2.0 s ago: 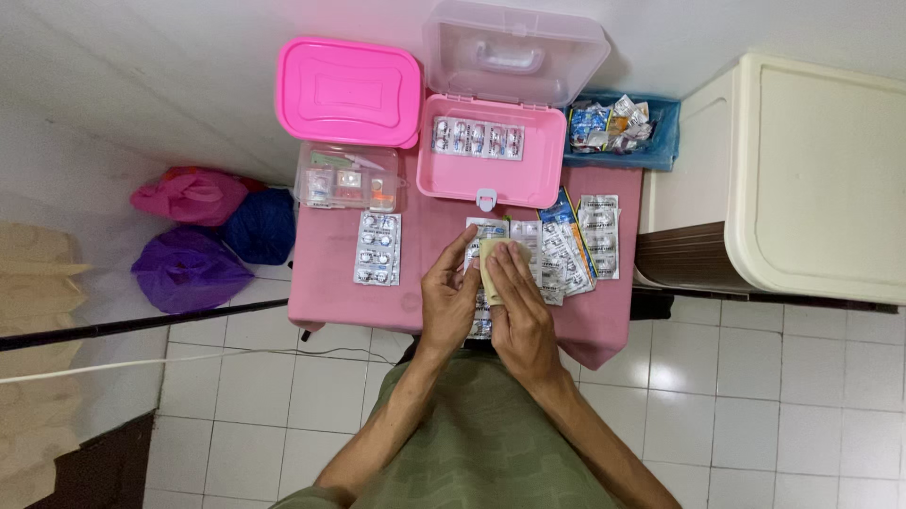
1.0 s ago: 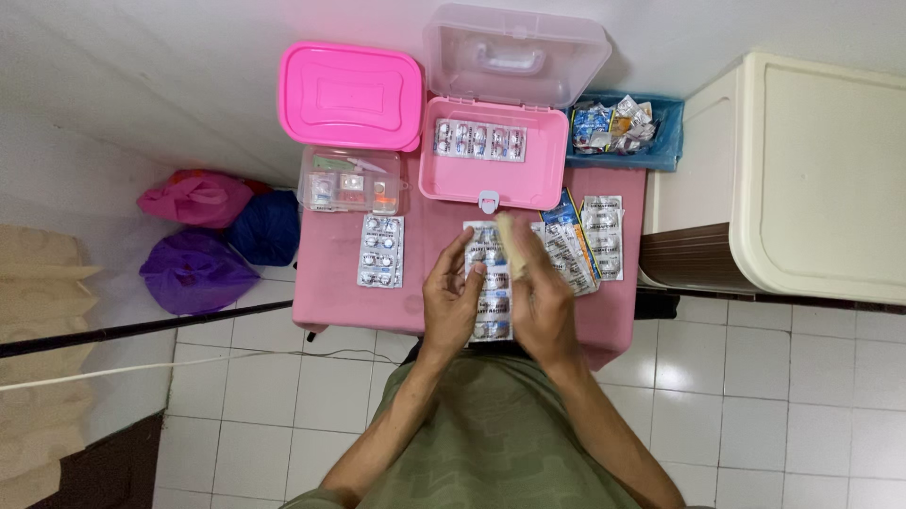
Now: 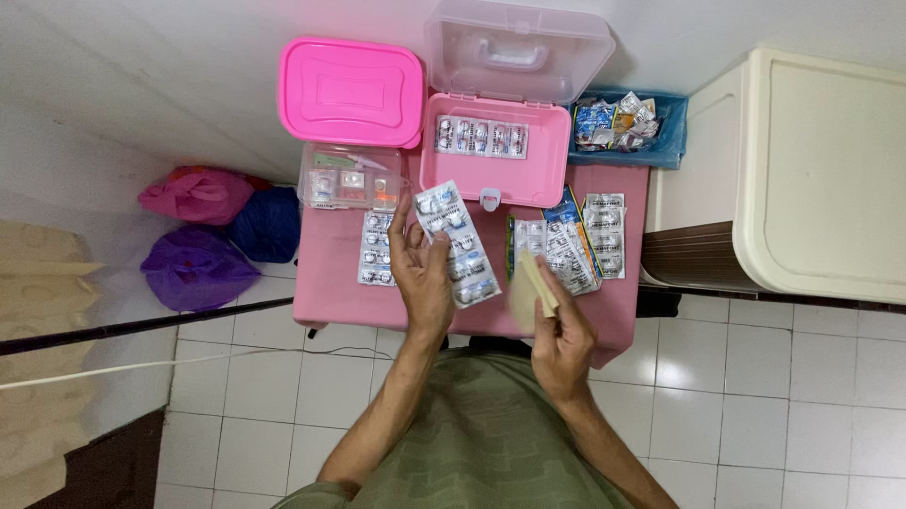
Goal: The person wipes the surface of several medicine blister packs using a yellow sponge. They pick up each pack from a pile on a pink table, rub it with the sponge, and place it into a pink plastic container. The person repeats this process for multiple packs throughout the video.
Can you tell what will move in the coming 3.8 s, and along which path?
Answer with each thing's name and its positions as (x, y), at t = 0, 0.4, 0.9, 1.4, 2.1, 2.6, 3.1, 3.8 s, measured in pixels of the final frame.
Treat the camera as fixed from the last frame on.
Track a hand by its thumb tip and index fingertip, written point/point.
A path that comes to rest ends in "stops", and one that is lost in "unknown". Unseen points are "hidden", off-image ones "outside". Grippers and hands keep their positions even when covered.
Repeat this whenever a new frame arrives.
yellow sponge cloth: (531, 290) (498, 268) (525, 259) (518, 263) (513, 249) (498, 292) (501, 251) (519, 270)
silver ten-pill blister pack: (457, 245) (466, 248) (471, 247) (481, 247) (492, 264) (482, 237) (480, 249) (469, 261)
left hand: (445, 234)/(411, 194) (454, 239)/(463, 238) (454, 243)/(450, 239) (464, 256)/(450, 241) (485, 290)/(480, 231) (469, 250)/(466, 221) (482, 265)/(476, 228) (468, 255)/(460, 228)
right hand: (538, 302)/(543, 264) (492, 290)/(473, 262) (521, 280)/(512, 247) (521, 281)/(510, 254) (527, 269)/(512, 233) (498, 314)/(485, 286) (508, 274)/(500, 234) (529, 269)/(535, 245)

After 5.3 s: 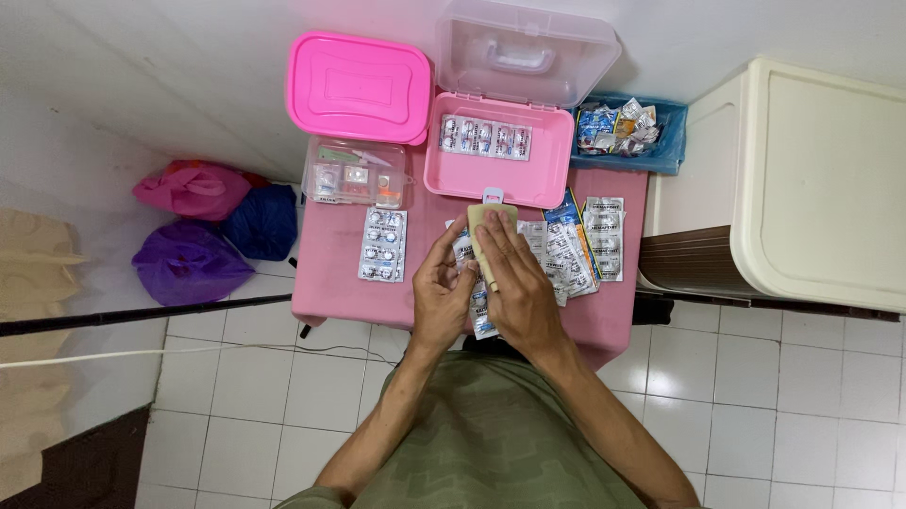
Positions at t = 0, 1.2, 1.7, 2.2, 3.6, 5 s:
yellow sponge cloth: (491, 243) (495, 246) (504, 255) (508, 265) (540, 238) (527, 248)
silver ten-pill blister pack: (473, 277) (467, 234) (471, 221) (474, 216) (497, 259) (502, 250)
left hand: (476, 264)/(463, 217) (467, 239)/(466, 207) (479, 247)/(478, 213) (478, 248)/(472, 216) (489, 255)/(476, 209) (511, 263)/(503, 221)
right hand: (498, 268)/(481, 227) (495, 274)/(483, 231) (504, 287)/(498, 240) (498, 298)/(499, 253) (529, 266)/(547, 220) (522, 261)/(527, 225)

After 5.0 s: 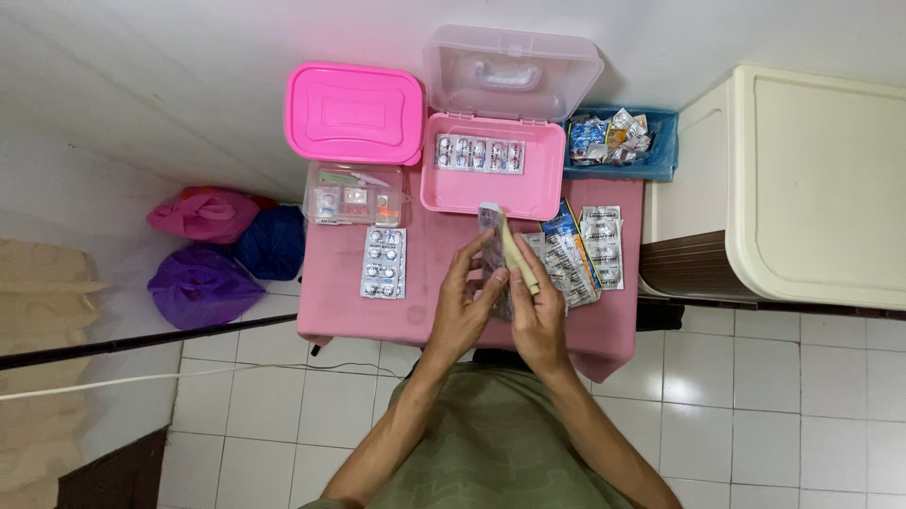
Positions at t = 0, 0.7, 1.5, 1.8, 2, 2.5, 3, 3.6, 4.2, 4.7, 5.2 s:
yellow sponge cloth: (518, 259) (491, 268) (477, 247) (487, 250) (448, 224) (514, 248) (515, 270) (503, 254) (509, 259) (476, 270) (498, 265)
silver ten-pill blister pack: (494, 262) (465, 257) (483, 297) (487, 302) (505, 256) (534, 257) (541, 245) (527, 273) (535, 274) (522, 268) (524, 245)
left hand: (504, 275)/(494, 233) (460, 249)/(457, 209) (477, 244)/(475, 223) (471, 241)/(473, 209) (439, 221)/(436, 199) (518, 284)/(517, 238) (511, 311)/(523, 265) (516, 270)/(501, 219) (515, 295)/(521, 242) (489, 288)/(475, 243) (504, 295)/(507, 248)
right hand: (514, 271)/(518, 237) (503, 305)/(477, 267) (496, 299)/(519, 242) (488, 301)/(506, 243) (505, 288)/(511, 258) (533, 280)/(542, 225) (554, 240)/(565, 206) (528, 263)/(548, 218) (537, 253)/(552, 218) (531, 242)/(551, 213) (530, 247)/(556, 207)

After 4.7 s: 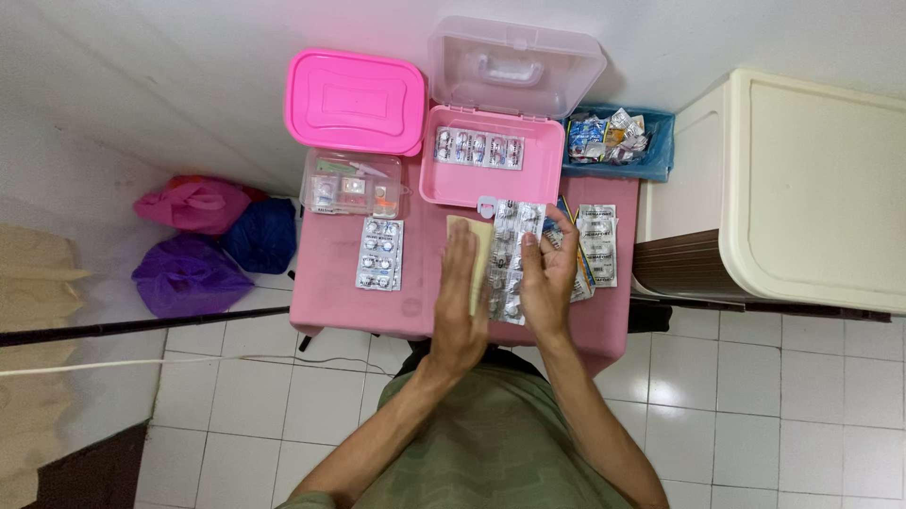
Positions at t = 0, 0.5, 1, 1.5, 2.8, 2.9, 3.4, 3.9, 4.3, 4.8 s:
yellow sponge cloth: (470, 262) (492, 258) (452, 267) (499, 269) (479, 231) (466, 227) (492, 248) (498, 250) (471, 252) (481, 250)
silver ten-pill blister pack: (515, 262) (518, 239) (529, 237) (521, 241) (510, 275) (509, 273) (517, 286) (510, 274) (515, 251) (527, 249)
left hand: (483, 280)/(470, 234) (497, 288)/(501, 241) (478, 285)/(470, 242) (500, 302)/(510, 249) (481, 240)/(485, 204) (470, 237)/(466, 202) (480, 275)/(511, 237) (480, 275)/(501, 234) (469, 270)/(466, 223) (473, 270)/(486, 228)
right hand: (525, 236)/(545, 208) (523, 240)/(550, 202) (542, 229)/(566, 192) (530, 242)/(548, 200) (517, 264)/(527, 235) (516, 262)/(520, 236) (513, 274)/(511, 233) (515, 264)/(522, 225) (519, 256)/(565, 207) (538, 248)/(545, 223)

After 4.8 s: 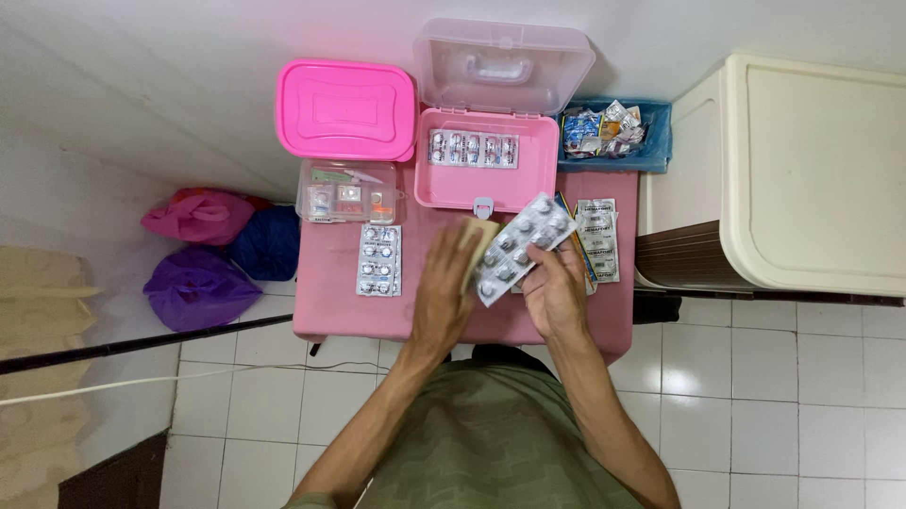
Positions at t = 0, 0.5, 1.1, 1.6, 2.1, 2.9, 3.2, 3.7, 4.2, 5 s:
yellow sponge cloth: (476, 252) (474, 249) (451, 251) (444, 240) (441, 235) (490, 258) (494, 277) (491, 256) (490, 255) (492, 273)
silver ten-pill blister pack: (522, 249) (513, 246) (516, 245) (507, 266) (492, 277) (506, 253) (513, 260) (515, 272) (516, 274) (513, 257)
left hand: (469, 272)/(479, 229) (475, 273)/(481, 227) (453, 258)/(447, 220) (446, 247)/(440, 208) (448, 249)/(438, 208) (493, 286)/(493, 238) (492, 313)/(502, 264) (499, 283)/(501, 232) (501, 277)/(502, 230) (497, 302)/(507, 255)
right hand: (533, 247)/(539, 221) (509, 259)/(529, 228) (520, 251)/(548, 212) (514, 271)/(533, 242) (493, 290)/(491, 233) (503, 277)/(515, 221) (530, 251)/(529, 220) (520, 267)/(532, 223) (517, 273)/(526, 229) (525, 243)/(536, 205)

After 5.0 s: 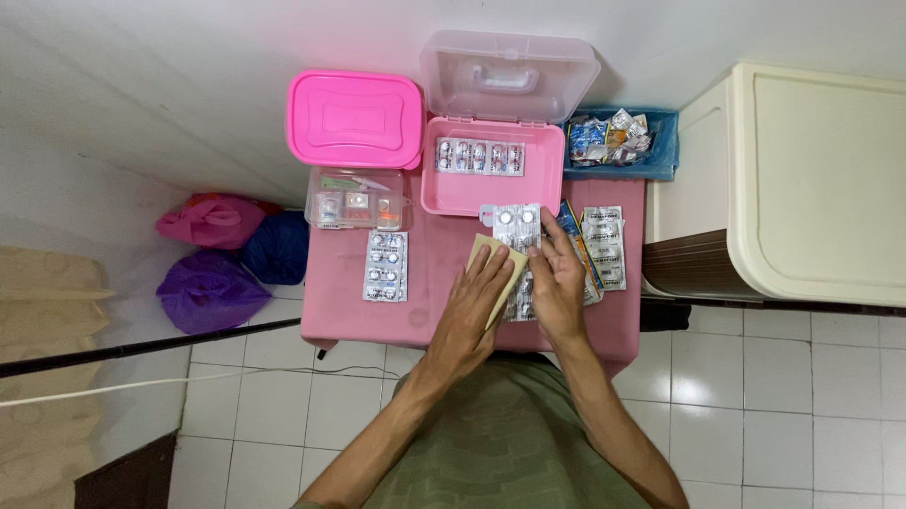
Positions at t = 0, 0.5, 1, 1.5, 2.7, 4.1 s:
yellow sponge cloth: (497, 277) (474, 281) (465, 274) stops
silver ten-pill blister pack: (518, 262) (533, 241) (487, 260) (464, 259) (489, 219) (479, 139)
left hand: (501, 306)/(512, 259) (473, 279)/(473, 251) (452, 258)/(452, 255) (448, 260)/(414, 209) (445, 191)/(445, 185) (474, 174)/(471, 149)
right hand: (530, 248)/(541, 209) (544, 232)/(546, 215) (502, 262)/(501, 251) (513, 277)/(506, 262) (505, 252)/(506, 223) (493, 159)/(493, 136)

